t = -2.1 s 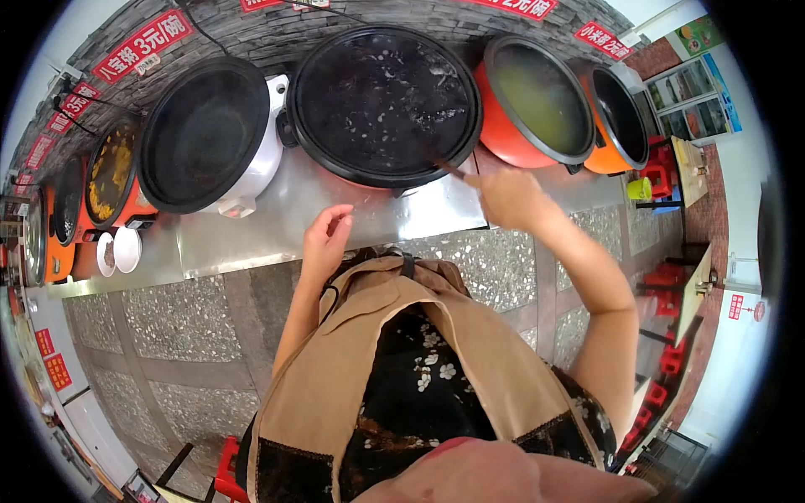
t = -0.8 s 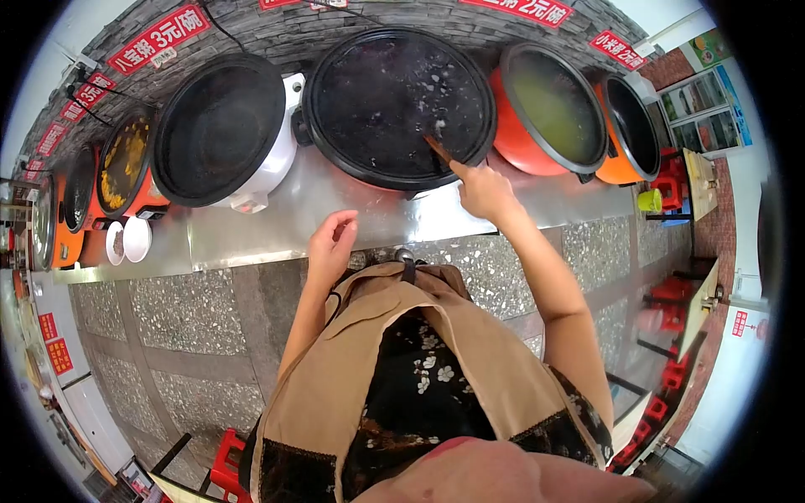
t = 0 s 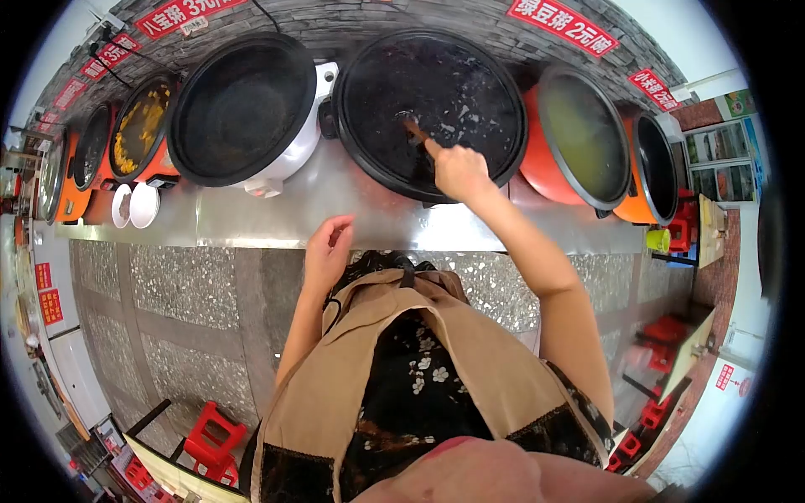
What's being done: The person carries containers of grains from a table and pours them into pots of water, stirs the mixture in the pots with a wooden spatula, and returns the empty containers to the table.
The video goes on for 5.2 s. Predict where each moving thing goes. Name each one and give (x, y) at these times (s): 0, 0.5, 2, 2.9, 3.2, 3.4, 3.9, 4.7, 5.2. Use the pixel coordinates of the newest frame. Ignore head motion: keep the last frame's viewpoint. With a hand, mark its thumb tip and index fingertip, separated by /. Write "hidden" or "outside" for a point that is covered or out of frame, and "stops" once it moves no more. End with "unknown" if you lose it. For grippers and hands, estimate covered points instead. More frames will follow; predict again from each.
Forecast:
wooden spatula: (418, 132) (469, 117) (466, 111) (469, 189) (440, 184) (426, 169) (436, 109) (509, 150) (453, 172)
left hand: (350, 229)/(350, 219) (357, 229)/(358, 218) (355, 229)/(355, 217) (350, 214)/(354, 204) (349, 212)/(353, 203) (349, 215)/(353, 205) (340, 225)/(343, 214) (346, 220)/(351, 211) (347, 219)/(351, 208)
right hand: (446, 164)/(435, 147) (488, 147)/(482, 128) (483, 138)/(475, 121) (500, 224)/(493, 205) (474, 212)/(465, 190) (454, 198)/(444, 177) (457, 132)/(450, 117) (536, 164)/(531, 164) (473, 183)/(467, 185)

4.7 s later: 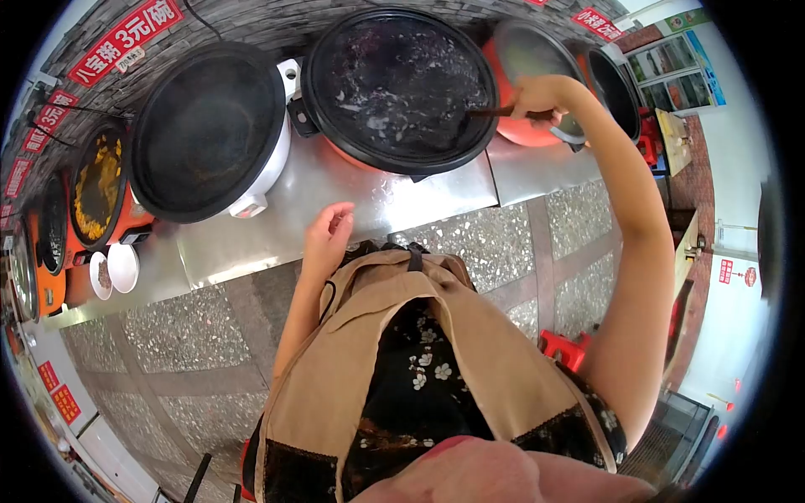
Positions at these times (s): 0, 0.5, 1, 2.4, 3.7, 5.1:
wooden spatula: (491, 112) (442, 144) (401, 100) (575, 133) (571, 119) (541, 106)
left hand: (349, 218)/(350, 208) (350, 216)/(350, 205) (343, 222)/(345, 212) (525, 194)/(522, 188) (522, 176)/(519, 169) (520, 180)/(516, 174)
right hand: (520, 120)/(513, 120) (465, 151)/(458, 154) (414, 111)/(412, 115) (604, 159)/(592, 149) (595, 145)/(586, 133) (562, 129)/(550, 117)

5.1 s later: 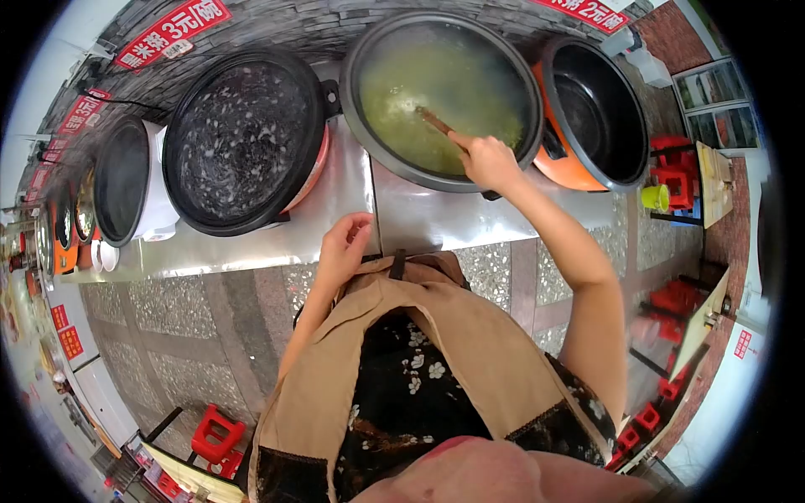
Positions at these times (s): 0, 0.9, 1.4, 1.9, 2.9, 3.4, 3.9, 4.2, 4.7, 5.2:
wooden spatula: (436, 123) (517, 112) (533, 163) (488, 147) (519, 141) (463, 121) (503, 134) (484, 169) (489, 110) (465, 161)
left hand: (368, 228)/(369, 219) (375, 228)/(376, 217) (354, 244)/(355, 232) (372, 223)/(372, 212) (373, 229)/(373, 219) (370, 232)/(371, 222) (368, 244)/(368, 233) stops
right hand: (469, 156)/(454, 138) (551, 136)/(531, 124) (561, 171)/(544, 166) (516, 154)/(505, 148) (534, 160)/(531, 148) (484, 140)/(476, 126) (519, 150)/(516, 139) (512, 192)/(507, 178) (504, 124)/(499, 114) (489, 179)/(481, 164)

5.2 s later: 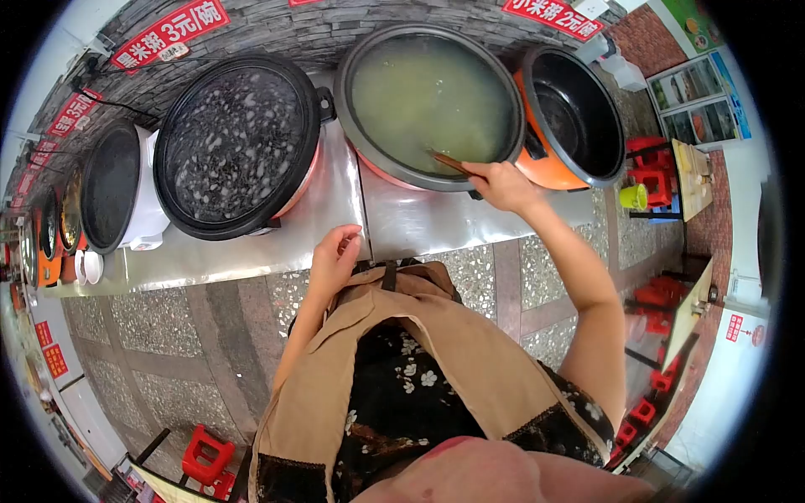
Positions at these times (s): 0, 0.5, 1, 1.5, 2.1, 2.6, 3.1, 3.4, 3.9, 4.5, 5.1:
wooden spatula: (450, 162) (471, 122) (457, 159) (474, 97) (506, 159) (475, 142) (450, 94) (510, 98) (496, 145) (433, 137) (436, 67)
left hand: (357, 241)/(358, 230) (358, 236)/(358, 227) (362, 233)/(362, 221) (358, 239)/(357, 228) (341, 236)/(342, 226) (323, 232)/(324, 222) (319, 261)/(316, 251) (340, 275)/(337, 262) (262, 305)/(260, 294) (234, 290)/(234, 279) (198, 255)/(202, 245)
right hand: (475, 179)/(466, 164) (488, 138)/(482, 128) (488, 177)/(478, 164) (489, 109)/(485, 100) (528, 168)/(527, 170) (498, 160)/(494, 151) (464, 105)/(460, 99) (522, 105)/(520, 101) (520, 153)/(519, 142) (464, 161)/(454, 144) (461, 117)/(468, 106)

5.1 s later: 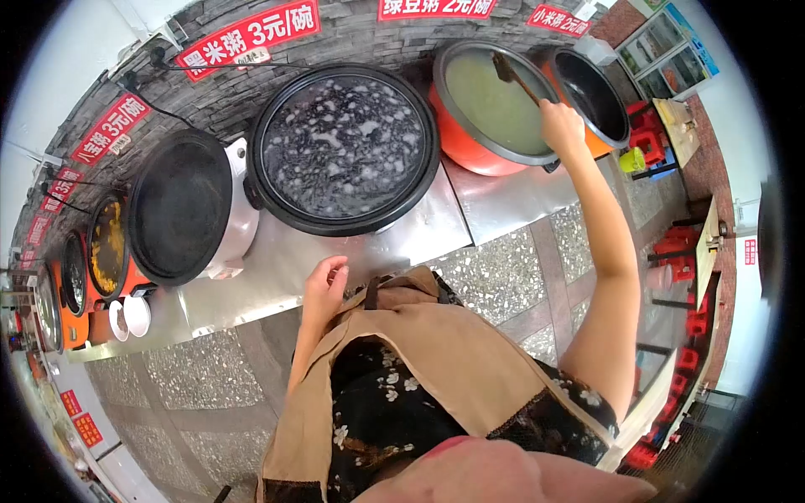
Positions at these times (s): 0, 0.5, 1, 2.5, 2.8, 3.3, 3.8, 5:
wooden spatula: (523, 86) (391, 100) (430, 144) (395, 151) (408, 176) (411, 154) (605, 183) (675, 156)
left hand: (344, 270)/(343, 260) (301, 281)/(300, 270) (293, 291)/(290, 282) (333, 310)/(329, 299) (323, 315)/(320, 305) (366, 306)/(366, 296) (575, 277)/(568, 272) (651, 136)/(649, 136)
right hand: (549, 120)/(548, 111) (447, 111)/(437, 105) (464, 141)/(453, 136) (418, 156)/(411, 150) (440, 179)/(436, 173) (470, 211)/(461, 188) (602, 209)/(597, 208) (672, 158)/(670, 156)

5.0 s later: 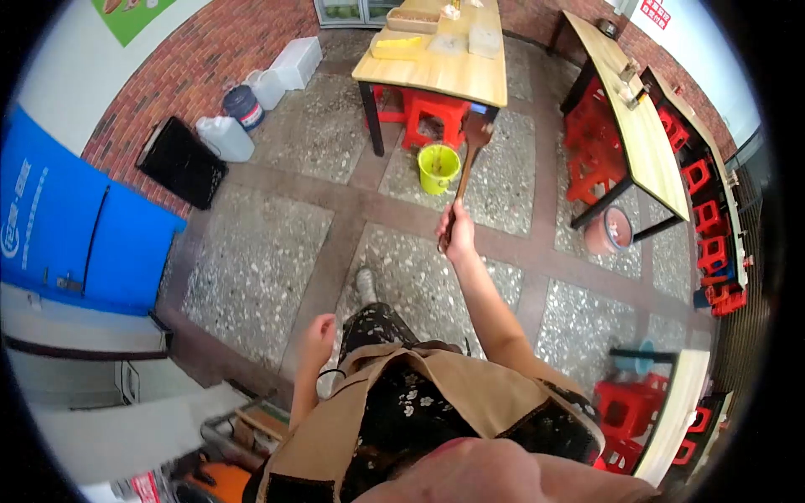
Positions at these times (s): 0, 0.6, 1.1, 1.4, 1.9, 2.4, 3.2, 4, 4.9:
wooden spatula: (464, 176) (481, 78) (428, 13) (395, 19) (402, 18) (447, 87) (384, 481) outside hidden
beige container of mixed grains: (413, 20) (413, 20) (413, 20) (394, 20) outside (433, 63) (457, 407) outside hidden
left hand: (336, 322)/(337, 315) (358, 27)/(361, 26) (375, 1)/(368, 4) (368, 9)/(371, 13) outside (392, 17)/(402, 23) (532, 380)/(518, 391) outside unknown
right hand: (459, 200)/(449, 212) (463, 79)/(456, 88) (403, 18)/(397, 19) (381, 24)/(370, 23) (378, 17)/(373, 20) (414, 73)/(408, 82) (399, 436)/(399, 434) outside unknown

